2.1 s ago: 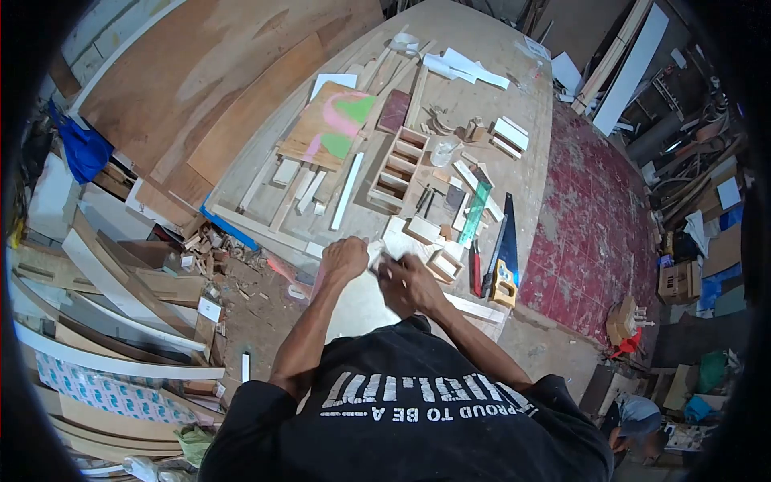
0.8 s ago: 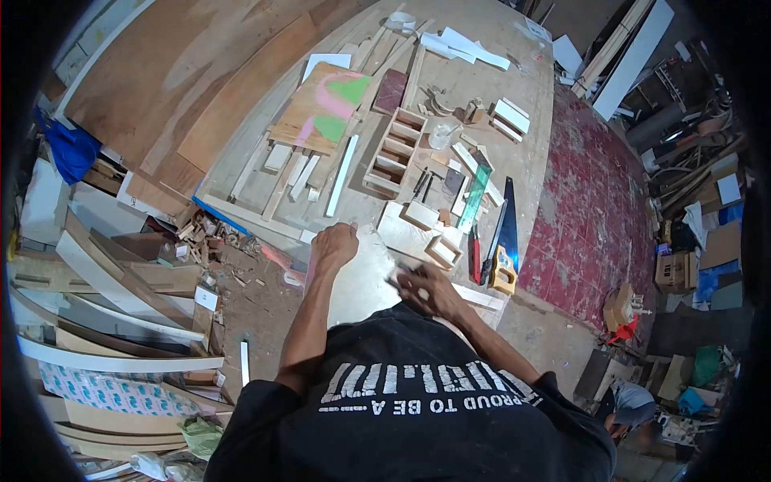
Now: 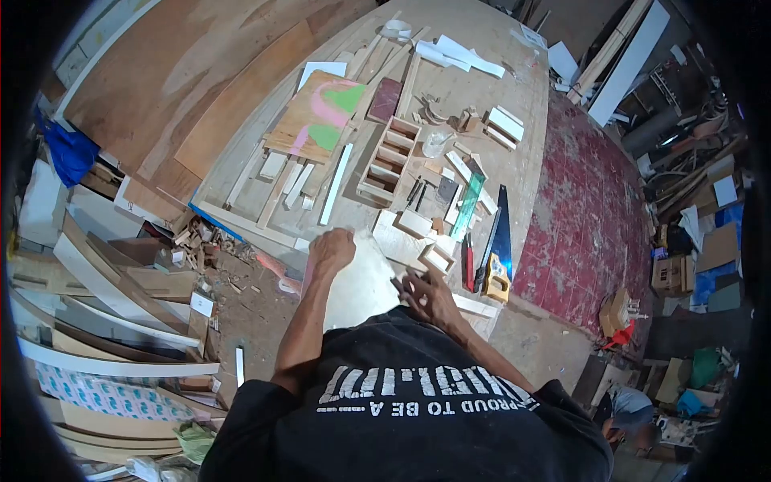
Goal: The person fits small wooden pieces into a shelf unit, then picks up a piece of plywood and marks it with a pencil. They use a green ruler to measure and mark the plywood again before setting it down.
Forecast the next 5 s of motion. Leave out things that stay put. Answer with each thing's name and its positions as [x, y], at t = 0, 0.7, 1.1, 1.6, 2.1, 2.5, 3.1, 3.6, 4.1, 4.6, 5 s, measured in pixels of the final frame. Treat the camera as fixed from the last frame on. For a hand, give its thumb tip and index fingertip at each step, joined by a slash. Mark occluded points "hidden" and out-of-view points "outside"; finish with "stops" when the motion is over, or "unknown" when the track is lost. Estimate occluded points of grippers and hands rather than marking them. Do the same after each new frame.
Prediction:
small sanding block: [402, 283] [380, 277] [380, 260] [404, 292] [388, 266] [392, 270] [408, 291] [398, 282] [387, 261] [390, 274] [409, 298]
left hand: [351, 233]/[343, 243] [352, 232]/[343, 243] [353, 230]/[344, 241] [346, 232]/[338, 244] [348, 232]/[341, 243] [349, 235]/[340, 245] [340, 229]/[333, 241] [342, 232]/[334, 244] [352, 231]/[342, 242] [348, 229]/[339, 241] [336, 225]/[329, 237]
right hand: [405, 294]/[405, 275] [391, 290]/[389, 274] [388, 280]/[384, 266] [409, 309]/[408, 296] [391, 286]/[393, 272] [403, 271]/[394, 268] [421, 309]/[418, 290] [401, 297]/[400, 285] [391, 277]/[392, 264] [397, 292]/[395, 279] [424, 322]/[416, 307]

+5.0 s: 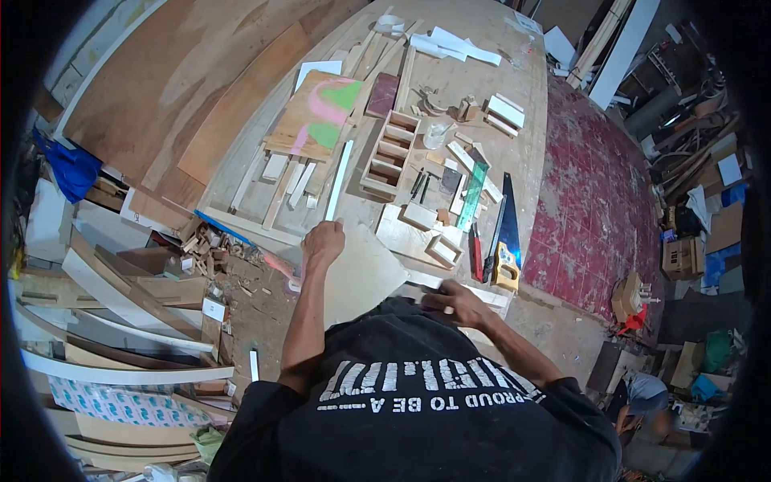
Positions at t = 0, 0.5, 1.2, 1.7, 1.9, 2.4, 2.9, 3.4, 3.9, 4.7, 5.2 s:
plywood sheet with pink paint: [360, 275] [366, 278] [364, 286] [367, 290] [358, 291] [367, 293] [408, 248] [388, 222] [360, 226] [375, 241] [375, 230]
small sanding block: [417, 290] [437, 245] [421, 293] [365, 224] [405, 296] [426, 278] [440, 280] [440, 280] [427, 275] [413, 208] [419, 203]
left hand: [339, 221]/[333, 234] [345, 220]/[340, 232] [347, 230]/[341, 243] [356, 231]/[349, 243] [340, 236]/[335, 249] [375, 240]/[350, 250] [410, 244]/[394, 230] [375, 238]/[374, 236] [349, 246]/[347, 232] [374, 243]/[380, 227] [373, 241]/[376, 223]
right hand: [433, 314]/[424, 300] [435, 264]/[435, 247] [429, 302]/[420, 290] [372, 232]/[368, 220] [415, 316]/[410, 301] [427, 287]/[430, 271] [435, 242]/[429, 233] [456, 241]/[461, 239] [423, 288]/[431, 266] [410, 235]/[409, 217] [416, 226]/[413, 208]

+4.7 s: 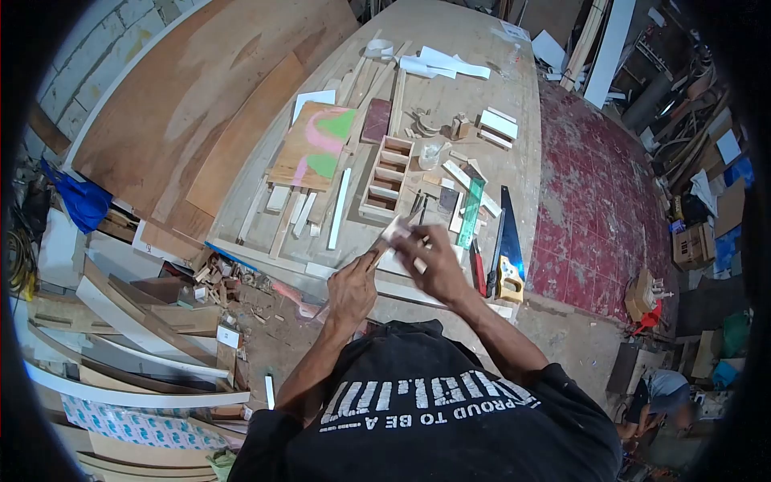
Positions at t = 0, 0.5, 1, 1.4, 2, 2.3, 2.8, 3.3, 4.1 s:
plywood sheet with pink paint: [370, 265] [369, 255] [372, 250] [378, 245] [394, 288] [395, 291] [382, 294] [372, 284] [363, 257]
small sanding block: [398, 233] [403, 228] [414, 223] [419, 224] [445, 244] [412, 244] [426, 235] [400, 235] [430, 227]
left hand: [369, 267]/[374, 251] [368, 265]/[370, 248] [363, 267]/[368, 250] [367, 264]/[372, 248] [381, 266]/[382, 258] [386, 270]/[386, 262] [373, 262]/[377, 262] [357, 254]/[361, 248] [324, 242]/[330, 240]
right hand: [401, 257]/[397, 240] [407, 248]/[402, 232] [411, 242]/[407, 224] [420, 233]/[417, 218] [459, 245]/[442, 238] [425, 247]/[410, 248] [432, 256]/[426, 234] [415, 253]/[409, 238] [431, 241]/[431, 226]

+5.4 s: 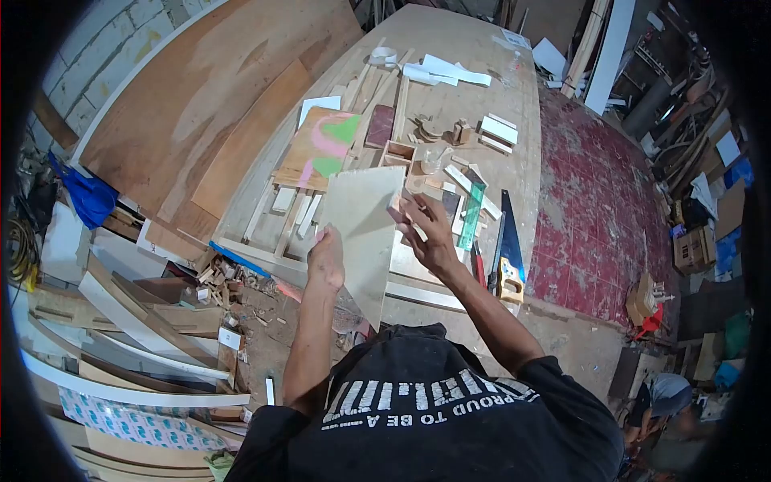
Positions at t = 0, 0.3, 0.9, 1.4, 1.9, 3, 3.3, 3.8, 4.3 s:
plywood sheet with pink paint: [361, 235] [351, 223] [364, 224] [373, 236] [374, 234] [332, 257] [349, 242] [363, 231] [373, 245]
small sanding block: [400, 210] [391, 278] [406, 184] [385, 159] [419, 140] [446, 300] [447, 296] stops
left hand: [328, 228]/[343, 222] [314, 222]/[324, 221] [333, 211]/[337, 214] [344, 224]/[344, 218] [344, 228]/[340, 224] [302, 252]/[302, 248] [329, 251]/[320, 240] [341, 252]/[334, 241] [340, 218]/[322, 193]
right hand: [403, 229]/[403, 210] [397, 288]/[386, 270] [415, 207]/[409, 188] [388, 189]/[389, 166] [420, 159]/[424, 145] [452, 309]/[451, 295] [446, 297]/[454, 281] [407, 273]/[407, 246] [433, 271]/[426, 248]

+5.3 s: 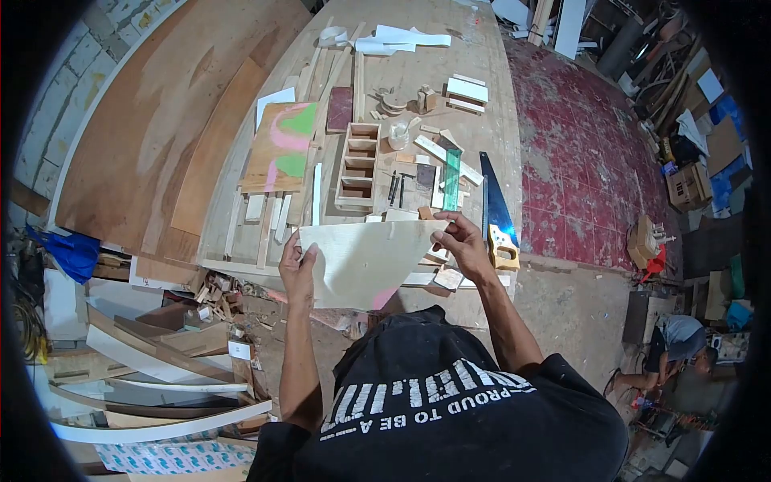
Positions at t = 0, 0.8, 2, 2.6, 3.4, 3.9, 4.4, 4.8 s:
plywood sheet with pink paint: [361, 261] [382, 277] [340, 272] [330, 279] [342, 243] [361, 249] [354, 280] [349, 244]
small wooden drawer box: [401, 216] [401, 216] [401, 216] [395, 214] [419, 219] [418, 229] [407, 233] [448, 236]
left hand: [316, 248]/[302, 231] [373, 272]/[360, 274] [327, 272]/[326, 261] [317, 307]/[312, 286] [319, 272]/[314, 256] [338, 270]/[334, 252] [323, 260]/[324, 256] [343, 278]/[344, 264]
right hand: [437, 234]/[435, 216] [416, 265]/[412, 258] [432, 236]/[429, 225] [411, 233]/[413, 209] [435, 228]/[414, 225] [441, 232]/[410, 230] [435, 230]/[407, 226] [460, 232]/[441, 225]

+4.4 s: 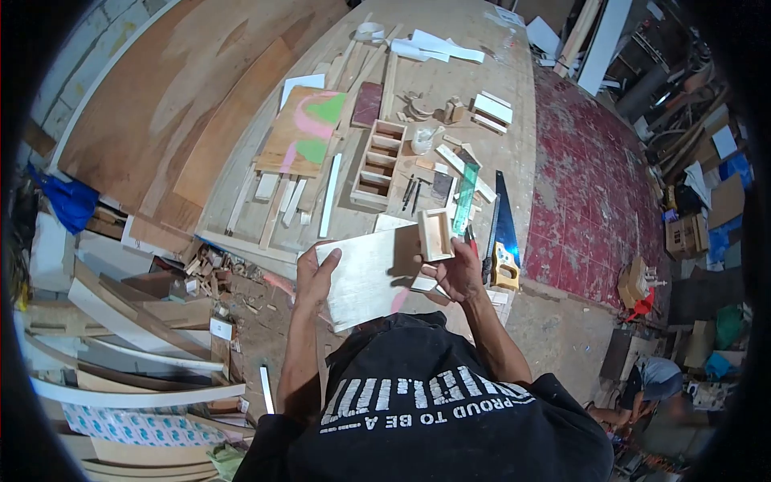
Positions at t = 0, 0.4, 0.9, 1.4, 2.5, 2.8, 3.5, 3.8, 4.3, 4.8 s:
plywood sheet with pink paint: [367, 275] [376, 237] [418, 235] [425, 241] [424, 303] [424, 302] [417, 295] [418, 299] [418, 296] [426, 298]
small wooden drawer box: [435, 235] [475, 243] [481, 259] [481, 270] [428, 254] [420, 252] [410, 244] [406, 244] [412, 237] [422, 235]
left hand: [339, 250]/[340, 245] [364, 270]/[368, 256] [394, 302]/[404, 290] [377, 250]/[373, 234] [403, 274]/[393, 268] [407, 280]/[396, 267] [388, 261]/[376, 236] [386, 264]/[374, 232] [396, 263]/[381, 228] [406, 261]/[394, 228]
right hand: [456, 237]/[427, 230] [480, 243]/[460, 233] [484, 257]/[456, 242] [486, 265]/[466, 252] [430, 260]/[426, 236] [419, 262]/[416, 236] [415, 278]/[411, 224] [412, 275]/[408, 225] [417, 263]/[414, 228] [428, 261]/[422, 225]

